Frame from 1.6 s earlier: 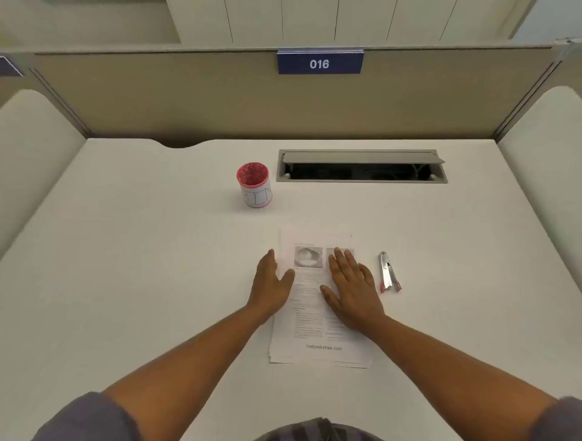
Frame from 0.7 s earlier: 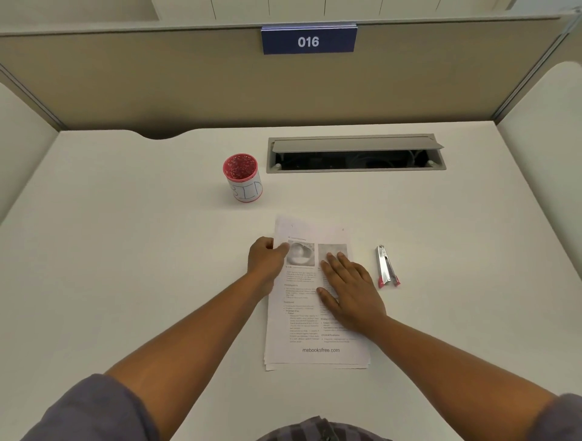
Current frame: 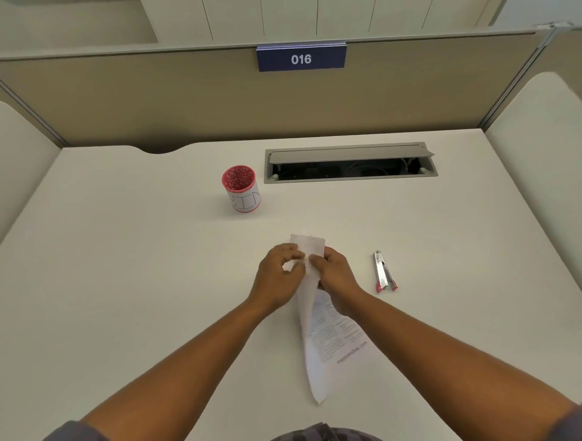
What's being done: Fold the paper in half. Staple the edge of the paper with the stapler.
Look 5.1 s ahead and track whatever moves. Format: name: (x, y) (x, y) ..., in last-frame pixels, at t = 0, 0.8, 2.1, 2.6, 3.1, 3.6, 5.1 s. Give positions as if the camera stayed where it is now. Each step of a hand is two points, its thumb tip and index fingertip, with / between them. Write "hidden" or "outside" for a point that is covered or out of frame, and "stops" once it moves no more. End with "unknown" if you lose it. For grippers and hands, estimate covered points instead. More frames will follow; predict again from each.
stack of printed paper sheets: (326, 320) (332, 323) (330, 321) (328, 328) (328, 329) stops
small silver and red stapler: (383, 272) (383, 272) (320, 271) (316, 280) (315, 281) (315, 282) (323, 287)
left hand: (299, 262)/(302, 251) (292, 270)/(290, 277) (289, 268)/(287, 278) (290, 271)/(289, 279) (291, 274)/(290, 280) stops
right hand: (311, 257)/(302, 249) (318, 266)/(317, 264) (316, 281)/(314, 268) (313, 288)/(307, 277) (309, 287)/(304, 278) (310, 285)/(303, 278) (311, 281)/(314, 276)

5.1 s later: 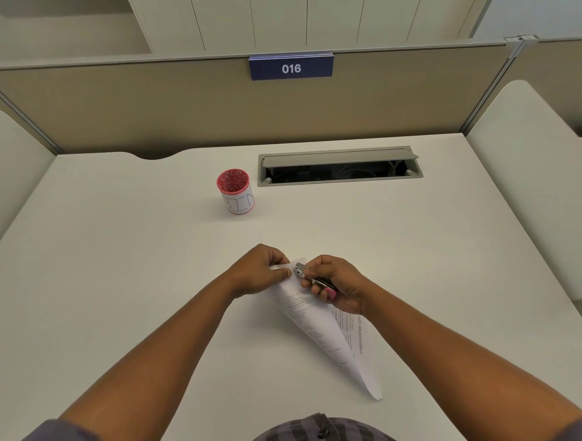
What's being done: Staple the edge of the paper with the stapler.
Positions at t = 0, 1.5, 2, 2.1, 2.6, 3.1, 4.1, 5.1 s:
small silver and red stapler: (316, 280) (310, 276) (310, 278) (310, 278) (309, 279) (309, 279) (299, 283) (319, 267)
right hand: (304, 276)/(307, 271) (302, 283)/(303, 279) (304, 284)/(303, 281) (306, 285)/(303, 281) (302, 287)/(300, 281) (300, 289)/(300, 278) (298, 284)/(295, 282) (305, 272)/(310, 266)

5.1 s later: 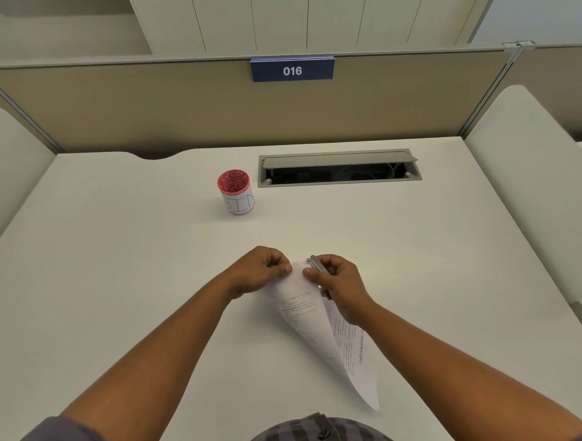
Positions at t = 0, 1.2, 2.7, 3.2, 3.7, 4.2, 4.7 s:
stack of printed paper sheets: (326, 325) (338, 324) (351, 289) (356, 282) (353, 281) stops
small silver and red stapler: (318, 267) (311, 272) (304, 274) (306, 276) (306, 278) (305, 280) (300, 282)
left hand: (290, 266)/(288, 275) (304, 272)/(296, 267) (291, 272)/(292, 259) (295, 273)/(298, 260) (290, 269)/(295, 267) stops
right hand: (305, 272)/(310, 266) (301, 264)/(298, 260) (295, 273)/(299, 274) (296, 272)/(301, 269) (300, 282)/(300, 275) (300, 286)/(299, 280) (302, 287)/(299, 282)

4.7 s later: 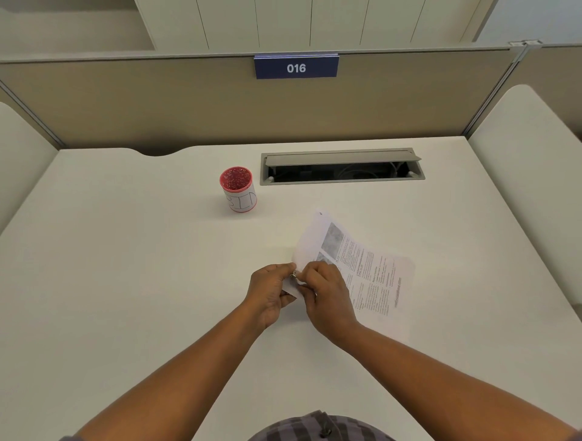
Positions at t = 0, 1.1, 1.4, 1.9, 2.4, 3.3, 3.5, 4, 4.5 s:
stack of printed paper sheets: (355, 277) (355, 277) (355, 275) (354, 277) (351, 274) (351, 271) (350, 270) stops
right hand: (304, 285)/(301, 280) (302, 273)/(303, 272) (303, 271)/(301, 266) (305, 282)/(299, 267) (306, 284)/(298, 273) (307, 282)/(305, 276) (307, 282)/(305, 277) (304, 282)/(305, 274) (305, 283)/(302, 270)

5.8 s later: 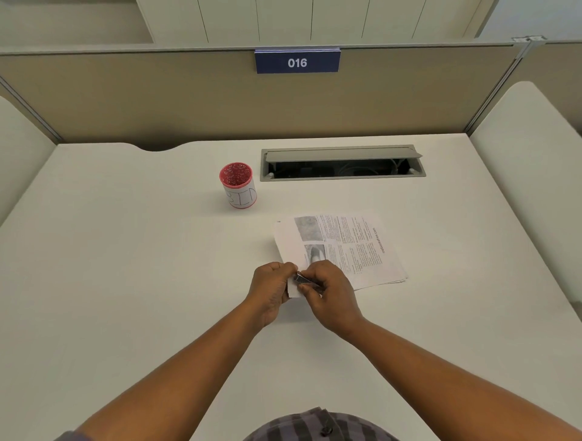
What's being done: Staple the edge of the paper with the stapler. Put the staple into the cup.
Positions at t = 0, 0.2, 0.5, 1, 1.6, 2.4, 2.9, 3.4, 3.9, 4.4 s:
stack of printed paper sheets: (339, 253) (335, 248) (336, 247) (338, 252) (348, 259) (350, 272) (335, 300) (312, 322) (328, 314) (334, 329)
small silver and red stapler: (308, 281) (308, 283) (305, 283) (304, 282) (313, 277) (326, 274) (369, 255) (372, 253) (380, 259) (380, 259)
left hand: (296, 271)/(297, 274) (296, 275)/(299, 272) (295, 277)/(301, 270) (295, 277)/(298, 271) (298, 270)/(303, 272) (290, 284)/(289, 278) (265, 280)/(271, 269) (266, 256)/(280, 248) (285, 253)/(291, 248) (288, 257)/(293, 252)
right hand: (302, 286)/(304, 281) (303, 286)/(305, 282) (303, 286)/(303, 281) (304, 282)/(304, 282) (305, 281)/(304, 273) (316, 272)/(318, 270) (369, 266)/(361, 251) (374, 264)/(367, 245) (294, 261)/(295, 250) (298, 260)/(294, 255)

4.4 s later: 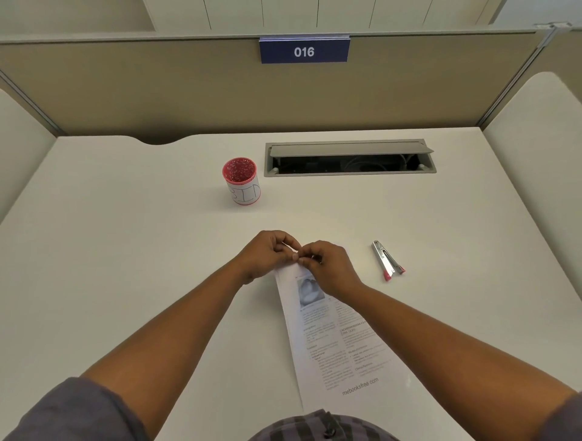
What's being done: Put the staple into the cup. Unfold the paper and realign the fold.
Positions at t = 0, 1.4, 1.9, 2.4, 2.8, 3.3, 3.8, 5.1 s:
stack of printed paper sheets: (340, 332) (308, 291) (308, 292) (304, 302) (299, 301) (302, 308) (301, 311) (298, 322)
left hand: (293, 257)/(298, 252) (266, 232)/(273, 229) (264, 231)/(273, 228) (269, 234)/(278, 230) (267, 235)/(258, 227) (267, 248)/(270, 253) (269, 247)/(262, 249) (268, 250)/(275, 253)
right hand: (303, 260)/(299, 255) (250, 163)/(247, 167) (268, 180)/(264, 174) (310, 238)/(335, 205) (326, 249)/(329, 242) (332, 252)/(332, 246) (330, 258)/(332, 249) (340, 248)/(337, 251)

